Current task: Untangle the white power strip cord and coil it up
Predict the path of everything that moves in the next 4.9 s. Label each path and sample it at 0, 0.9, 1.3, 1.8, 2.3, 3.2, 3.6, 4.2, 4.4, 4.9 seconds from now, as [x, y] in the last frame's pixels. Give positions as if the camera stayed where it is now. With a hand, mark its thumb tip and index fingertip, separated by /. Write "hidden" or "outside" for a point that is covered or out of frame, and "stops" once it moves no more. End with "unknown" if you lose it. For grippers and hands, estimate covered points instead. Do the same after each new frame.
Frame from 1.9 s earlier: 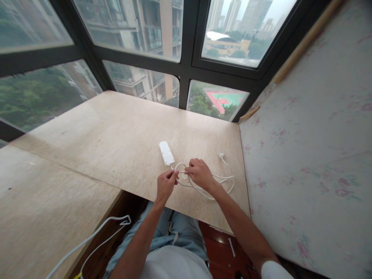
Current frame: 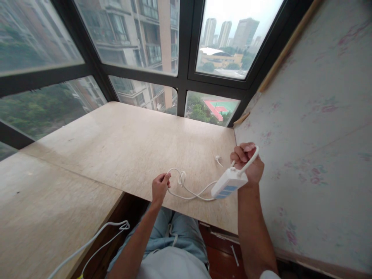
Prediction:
white power strip with cord: [229, 184] [211, 152] [188, 144] [145, 144] [122, 154] [140, 151] [135, 149] [140, 153] [138, 154] [141, 156]
left hand: [170, 173]/[171, 177] [154, 170]/[157, 175] [155, 175]/[162, 183] [168, 184]/[173, 191] [160, 185]/[168, 190] [164, 183]/[169, 189] [155, 166]/[161, 171] [157, 163]/[163, 167] [153, 163]/[157, 167] [162, 176]/[161, 180]
right hand: [250, 145]/[247, 151] [233, 122]/[230, 128] [205, 115]/[205, 119] [157, 121]/[158, 126] [136, 125]/[138, 130] [167, 135]/[169, 135] [178, 144]/[179, 145] [174, 193]/[174, 183] [191, 189]/[188, 189] [209, 179]/[207, 179]

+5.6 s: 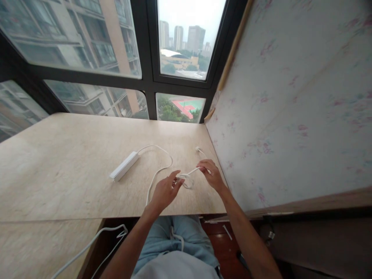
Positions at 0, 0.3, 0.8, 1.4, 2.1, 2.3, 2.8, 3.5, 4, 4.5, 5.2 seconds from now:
white power strip with cord: [124, 166] [124, 167] [123, 168] [122, 164] [124, 162] [125, 161] [127, 159] [126, 161] [126, 160] [126, 157] [125, 162]
left hand: [182, 180]/[180, 173] [180, 176]/[179, 178] [175, 182]/[177, 181] [178, 179]/[179, 176] [172, 179]/[174, 172] [177, 173]/[177, 171] [163, 165]/[165, 170] [177, 170]/[174, 167] [160, 166]/[162, 169] [128, 154]/[130, 156] [145, 136]/[146, 138]
right hand: [200, 168]/[197, 167] [196, 177]/[198, 172] [188, 178]/[186, 180] [183, 180]/[187, 181] [183, 171]/[191, 175] [181, 171]/[189, 175] [192, 164]/[200, 170] [181, 168]/[187, 171] [186, 164]/[192, 168] [192, 164]/[196, 167] [197, 175]/[199, 172]

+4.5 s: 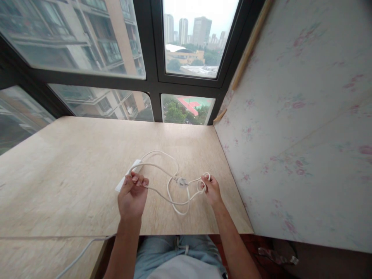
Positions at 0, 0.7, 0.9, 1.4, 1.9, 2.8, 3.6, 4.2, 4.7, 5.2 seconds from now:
left hand: [130, 174]/[133, 175] [150, 148]/[151, 150] [159, 141]/[159, 143] [146, 126]/[149, 129] [98, 130]/[103, 134] [106, 156]/[110, 159] [133, 178]/[136, 177] [171, 192]/[170, 183] [196, 183]/[200, 179] [194, 185]/[196, 185]
right hand: [202, 177]/[206, 180] [207, 187]/[208, 183] [210, 188]/[213, 177] [208, 190]/[205, 188] [221, 186]/[223, 184] [190, 188]/[189, 182] [217, 177]/[216, 175] [219, 177]/[218, 176] [216, 188]/[214, 187] [210, 180]/[208, 181]

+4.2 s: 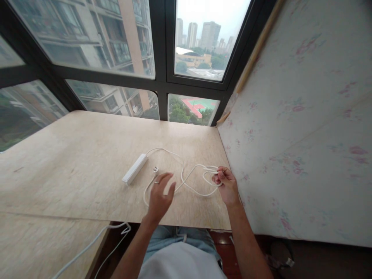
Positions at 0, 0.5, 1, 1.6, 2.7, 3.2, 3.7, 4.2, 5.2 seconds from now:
left hand: [173, 183]/[173, 174] [197, 177]/[201, 173] [195, 179]/[197, 179] [197, 183]/[198, 187] [193, 180]/[195, 182] [182, 175]/[183, 174] [184, 175]/[186, 177] [187, 177]/[189, 180] [172, 169]/[173, 170]
right hand: [219, 172]/[218, 171] [215, 181]/[213, 181] [211, 175]/[208, 176] [200, 184]/[197, 182] [205, 186]/[203, 179] [228, 175]/[231, 176] [218, 183]/[216, 174] [191, 187]/[191, 189] [227, 175]/[224, 174]

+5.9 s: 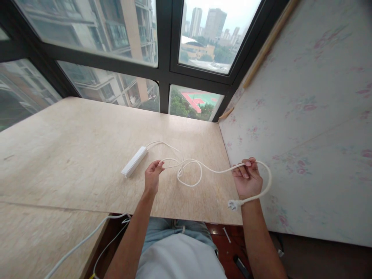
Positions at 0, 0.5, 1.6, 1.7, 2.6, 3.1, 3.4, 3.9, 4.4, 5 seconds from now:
white power strip with cord: [134, 161] [134, 161] [134, 161] [134, 161] [133, 160] [133, 158] [133, 158] [135, 160] [133, 163] [130, 167]
left hand: [163, 162]/[163, 162] [177, 171]/[174, 166] [181, 191]/[181, 183] [181, 191]/[181, 184] [168, 183]/[169, 177] [138, 171]/[137, 164] [135, 170]/[131, 162] [128, 169]/[128, 163] [128, 175]/[131, 171] [142, 184]/[141, 177]
right hand: [251, 162]/[250, 162] [301, 131]/[302, 133] [238, 143]/[238, 143] [237, 145]/[237, 145] [229, 188]/[224, 179] [192, 189]/[192, 178] [192, 187]/[192, 181] [194, 186]/[192, 181] [194, 186]/[192, 182] [203, 192]/[199, 188]

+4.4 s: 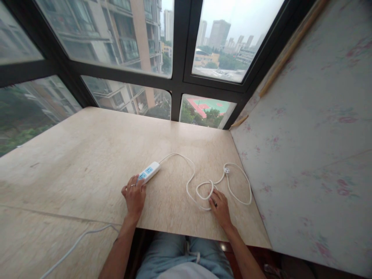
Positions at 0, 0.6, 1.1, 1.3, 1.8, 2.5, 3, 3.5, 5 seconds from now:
left hand: [143, 185]/[145, 181] [158, 195]/[157, 188] [201, 210]/[199, 197] [200, 208]/[198, 196] [186, 204]/[188, 197] [221, 208]/[219, 200] [231, 209]/[225, 202] [223, 202]/[223, 198] [204, 202]/[204, 193]
right hand: [210, 199]/[208, 194] [221, 207]/[216, 202] [233, 206]/[227, 202] [236, 207]/[231, 199] [238, 206]/[233, 200] [232, 207]/[223, 201] [237, 214]/[230, 209] [241, 201]/[237, 188] [228, 195]/[220, 192]

